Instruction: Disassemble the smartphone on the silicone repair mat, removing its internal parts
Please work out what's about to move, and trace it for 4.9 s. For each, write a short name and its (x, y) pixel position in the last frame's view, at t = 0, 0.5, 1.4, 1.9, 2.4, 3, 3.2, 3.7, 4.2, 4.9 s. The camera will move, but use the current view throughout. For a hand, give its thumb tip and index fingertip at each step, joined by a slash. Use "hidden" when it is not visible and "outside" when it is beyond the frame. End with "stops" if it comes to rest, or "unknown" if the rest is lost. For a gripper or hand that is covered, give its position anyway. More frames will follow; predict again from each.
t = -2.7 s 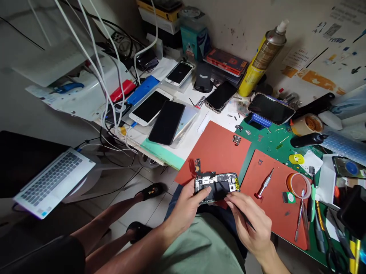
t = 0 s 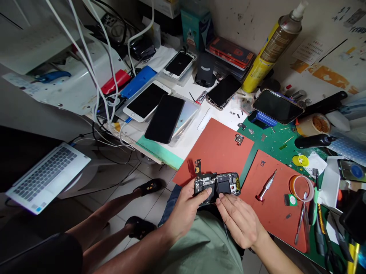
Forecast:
opened smartphone: (217, 187) (216, 187) (216, 187) (213, 190) (210, 192) (217, 190) (216, 191) (216, 190) (225, 186) (237, 185)
black flex cable part: (198, 167) (198, 167) (200, 163) (196, 164) (224, 166) (272, 168) (238, 129) (217, 121) stops
black tweezers: (217, 192) (236, 213) (216, 192) (219, 179) (254, 174) (305, 166) (259, 118) (231, 107) (248, 216) (256, 194)
left hand: (214, 187)/(214, 182) (214, 187)/(214, 179) (214, 187)/(214, 181) (214, 188)/(214, 177) (216, 189)/(208, 172) (216, 193)/(212, 177) (215, 191)/(212, 177) (212, 190)/(211, 176) (222, 196)/(213, 179) (227, 206)/(235, 183)
right hand: (230, 219)/(216, 203) (236, 205)/(224, 200) (226, 215)/(213, 204) (228, 180)/(211, 174) (197, 168)/(197, 175) (273, 162)/(272, 169) (233, 117)/(240, 127) (223, 109)/(226, 110) (234, 210)/(228, 200) (243, 186)/(236, 193)

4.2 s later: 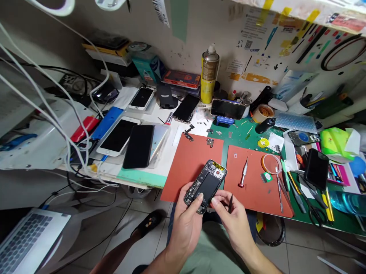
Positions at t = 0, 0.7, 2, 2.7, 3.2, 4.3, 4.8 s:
opened smartphone: (206, 185) (218, 181) (218, 179) (217, 178) (215, 172) stops
silver screwdriver with red cap: (244, 172) (244, 172) (244, 172) (263, 192) (278, 183) (239, 191) (236, 189)
black tweezers: (230, 203) (235, 183) (286, 177) hidden hidden hidden hidden
left hand: (203, 194)/(196, 184) (214, 203)/(213, 180) (213, 196)/(218, 180) (215, 198)/(224, 181) (212, 193)/(213, 175) (210, 191)/(213, 184) (209, 190)/(213, 183)
right hand: (215, 202)/(214, 197) (221, 180)/(221, 189) (283, 183)/(278, 187) (264, 199)/(266, 197) (273, 183)/(272, 183) (238, 196)/(248, 182) (234, 193)/(240, 181)

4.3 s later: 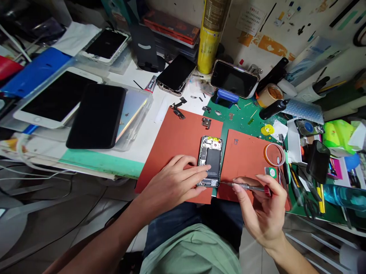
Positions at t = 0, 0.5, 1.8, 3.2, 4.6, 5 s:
silver screwdriver with red cap: (246, 186) (241, 183) (229, 185) (233, 186) (280, 173) (274, 172)
left hand: (202, 184)/(207, 175) (201, 182)/(207, 173) (202, 184)/(210, 173) (203, 183)/(211, 171) (259, 183)/(260, 186) (245, 168)/(249, 171)
right hand: (239, 191)/(258, 176) (234, 187)/(247, 173) (231, 191)/(224, 190) (229, 189)/(228, 184) (272, 173)/(275, 175) (270, 171)/(270, 173)

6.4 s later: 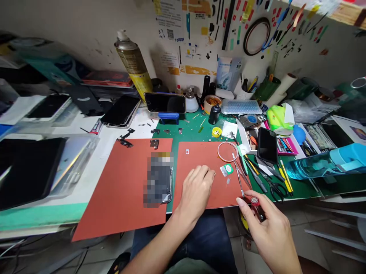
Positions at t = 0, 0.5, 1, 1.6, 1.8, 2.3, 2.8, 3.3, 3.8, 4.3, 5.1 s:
silver screwdriver with red cap: (247, 197) (240, 187) (221, 195) (189, 208) (178, 203) (173, 203) (170, 204) (167, 205) (161, 205) stops
left hand: (211, 175)/(213, 177) (201, 180)/(213, 175) (146, 215)/(150, 191) (153, 207)/(155, 194) (151, 206)/(155, 190) (151, 205)/(156, 189) (151, 205)/(156, 190) (150, 205)/(156, 191) (150, 206)/(156, 188) (150, 206)/(156, 189) (151, 205)/(154, 191)
right hand: (241, 202)/(243, 197) (237, 190)/(234, 199) unknown

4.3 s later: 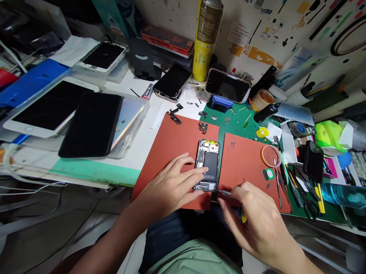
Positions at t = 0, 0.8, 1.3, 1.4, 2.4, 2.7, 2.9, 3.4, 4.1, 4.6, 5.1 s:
silver screwdriver with red cap: (228, 194) (229, 195) (241, 197) (247, 197) (297, 216) (298, 216) (300, 216) (280, 215) (233, 193) (229, 194) (217, 192)
left hand: (199, 188)/(206, 174) (198, 188)/(204, 175) (198, 187)/(203, 177) (198, 188)/(203, 177) (257, 178)/(255, 182) (257, 178)/(255, 180) (257, 180)/(257, 179) (202, 195)/(207, 174) (200, 188)/(207, 172) stops
right hand: (232, 204)/(227, 206) (231, 202)/(227, 201) (238, 199)/(240, 194) (241, 198)/(247, 191) (305, 212)/(309, 218) (303, 213)/(308, 217) (302, 213)/(309, 218) (270, 212)/(288, 211) (230, 194)/(229, 193) (227, 198)/(223, 198) (224, 200)/(217, 204)

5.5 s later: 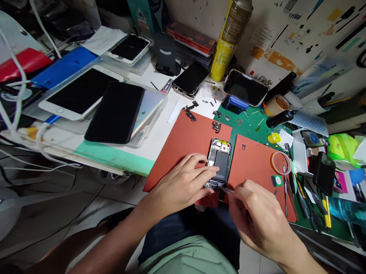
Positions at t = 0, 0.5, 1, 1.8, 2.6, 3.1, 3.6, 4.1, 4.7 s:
silver screwdriver with red cap: (230, 191) (234, 191) (256, 189) (310, 227) (305, 224) (302, 226) (269, 215) (248, 199) (245, 195)
left hand: (209, 185)/(219, 170) (207, 185)/(219, 170) (212, 189)/(218, 173) (261, 184)/(263, 186) (253, 185)/(266, 181) (257, 191)/(264, 192) (207, 193)/(213, 176) (209, 187)/(217, 172) (208, 184)/(219, 172)
right hand: (236, 199)/(231, 201) (236, 198)/(232, 198) (252, 189)/(262, 190) (316, 225)/(322, 233) (308, 220)/(314, 228) (306, 221)/(310, 230) (263, 215)/(275, 216) (246, 201)/(248, 201) (244, 198)/(247, 195)

